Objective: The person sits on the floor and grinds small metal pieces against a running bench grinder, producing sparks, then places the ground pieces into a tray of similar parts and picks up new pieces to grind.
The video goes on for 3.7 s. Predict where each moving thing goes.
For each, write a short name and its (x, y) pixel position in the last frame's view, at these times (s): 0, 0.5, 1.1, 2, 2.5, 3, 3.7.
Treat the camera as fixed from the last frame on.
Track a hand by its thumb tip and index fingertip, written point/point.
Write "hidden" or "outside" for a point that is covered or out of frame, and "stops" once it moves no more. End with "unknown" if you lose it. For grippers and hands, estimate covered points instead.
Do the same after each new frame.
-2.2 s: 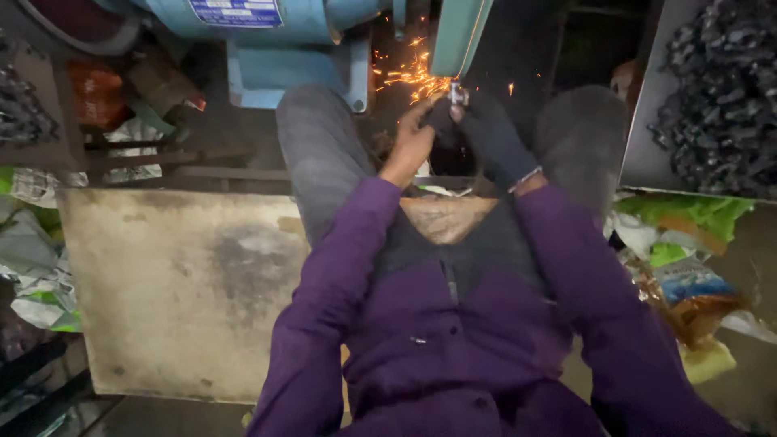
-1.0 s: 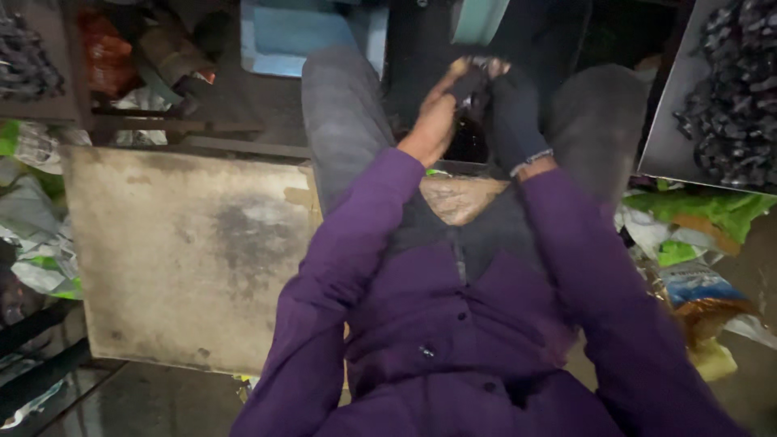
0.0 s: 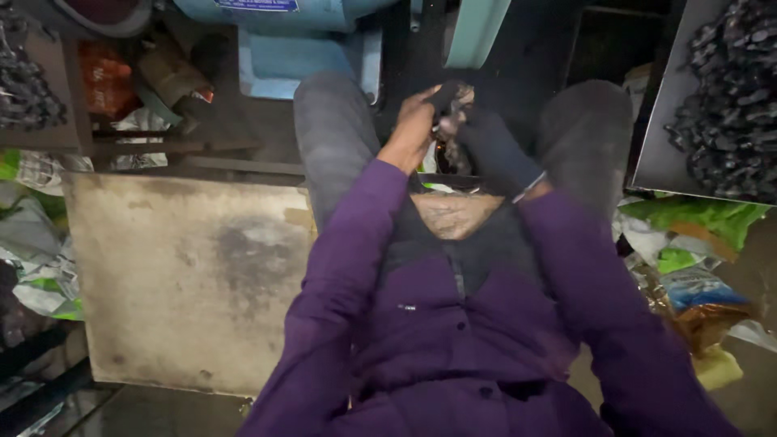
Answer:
small metal piece: (463, 97) (491, 76) hidden hidden hidden hidden hidden
small metal piece: hidden hidden hidden (464, 80) (464, 98) (468, 87) (478, 79)
left hand: (443, 103)/(458, 92) (465, 116)/(478, 92) (464, 158)/(474, 132) (441, 111)/(451, 92) (453, 105)/(467, 89) (452, 97)/(466, 85) (456, 100)/(469, 77)
right hand: (449, 121)/(447, 119) (509, 72)/(495, 70) (704, 35)/(715, 31) (466, 87)/(459, 94) (467, 112)/(462, 115) (470, 98)/(462, 102) (489, 83)/(476, 92)

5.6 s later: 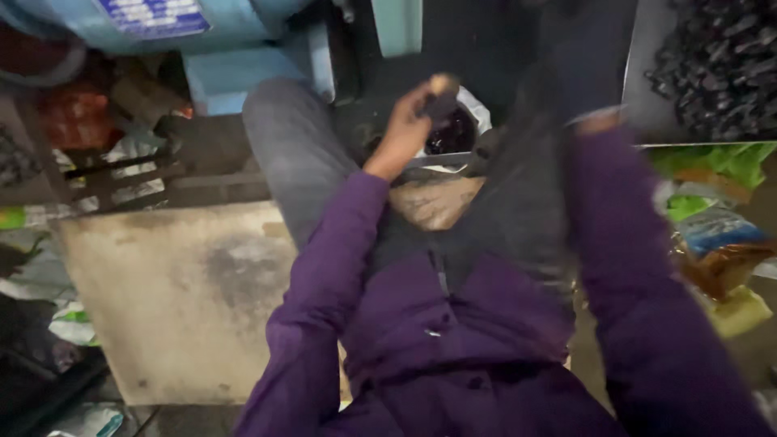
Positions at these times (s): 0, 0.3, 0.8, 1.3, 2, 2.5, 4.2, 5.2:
small metal piece: hidden (412, 100) (421, 63) (421, 78) (422, 95) (425, 71) hidden hidden
small metal piece: hidden hidden hidden hidden hidden hidden (435, 92) (420, 85)
left hand: (428, 122)/(439, 90) (402, 101)/(401, 81) (407, 95)/(419, 75) (410, 83)/(427, 69) (409, 91)/(407, 64) (417, 93)/(419, 63) (418, 95)/(415, 72) (411, 76)/(429, 68)

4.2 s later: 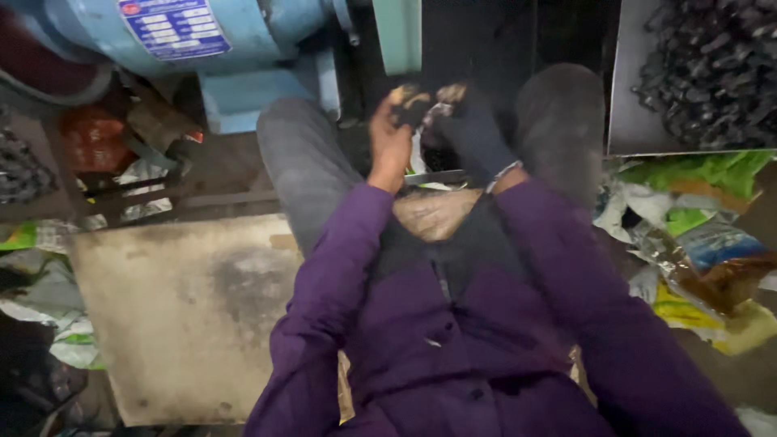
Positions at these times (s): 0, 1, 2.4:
small metal piece: (435, 109) (420, 103) (427, 91)
left hand: (419, 112)/(416, 92) (412, 95)/(428, 88) (416, 116)/(421, 80)
right hand: (446, 100)/(449, 84) (427, 107)/(421, 116) (428, 115)/(427, 110)

